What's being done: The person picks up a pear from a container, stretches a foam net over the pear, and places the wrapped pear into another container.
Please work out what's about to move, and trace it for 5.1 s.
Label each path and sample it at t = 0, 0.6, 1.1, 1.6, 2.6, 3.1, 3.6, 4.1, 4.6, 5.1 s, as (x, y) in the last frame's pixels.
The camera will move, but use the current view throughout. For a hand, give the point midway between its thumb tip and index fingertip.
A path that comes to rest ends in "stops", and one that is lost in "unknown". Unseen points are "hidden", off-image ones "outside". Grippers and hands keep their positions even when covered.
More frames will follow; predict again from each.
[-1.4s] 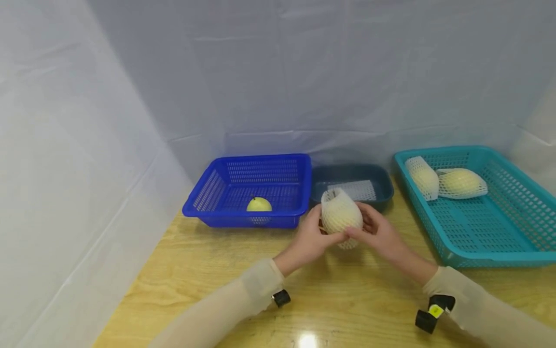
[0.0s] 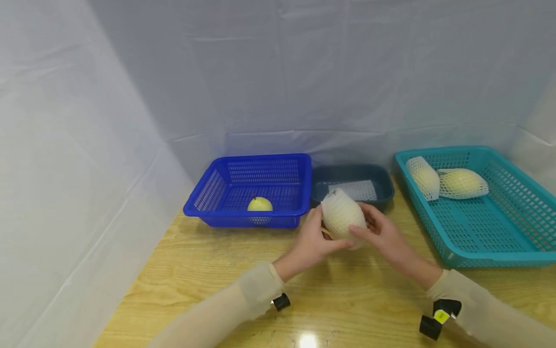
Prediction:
white foam net sleeve: (342, 217) (340, 222) (344, 224) (345, 217) (345, 224) (345, 219) (341, 223) (343, 230) (349, 224) (344, 224)

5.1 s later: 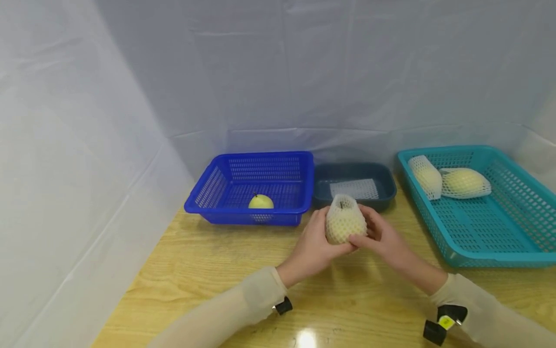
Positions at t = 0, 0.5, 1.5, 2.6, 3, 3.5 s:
yellow pear: (346, 225) (346, 229) (352, 228) (411, 206) (438, 186) (460, 176)
white foam net sleeve: (346, 222) (346, 228) (352, 234) (412, 209) (439, 189) (457, 176)
left hand: (338, 222) (337, 227) (343, 231) (375, 242) (398, 241) (429, 233)
right hand: (340, 217) (342, 219) (344, 225) (398, 202) (423, 184) (440, 172)

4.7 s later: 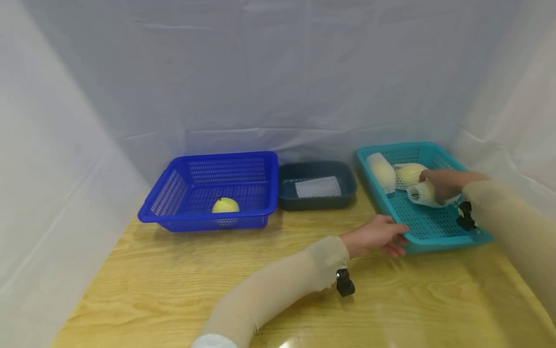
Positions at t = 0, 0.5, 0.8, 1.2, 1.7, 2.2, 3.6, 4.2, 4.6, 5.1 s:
yellow pear: (430, 193) (429, 196) (430, 195) (435, 198) (438, 197) stops
white foam net sleeve: (426, 193) (425, 196) (426, 195) (429, 197) (437, 196) stops
left hand: (397, 230) (396, 230) (396, 229) (396, 231) (388, 231) (370, 228) (187, 204) (142, 204) (146, 212) (144, 219)
right hand: (419, 191) (419, 194) (417, 190) (404, 186) (381, 193) (362, 204) (340, 233) (339, 234) (334, 233) (295, 223)

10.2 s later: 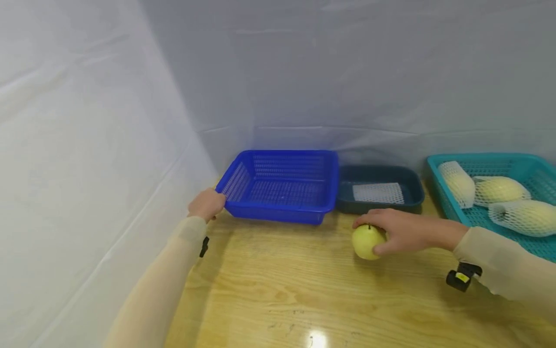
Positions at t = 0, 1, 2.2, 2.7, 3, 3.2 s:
left hand: (214, 202) (248, 179) (349, 241) (347, 241) (347, 244) (346, 246)
right hand: (351, 236) (355, 238) (360, 238) (369, 196) (365, 182) (364, 181)

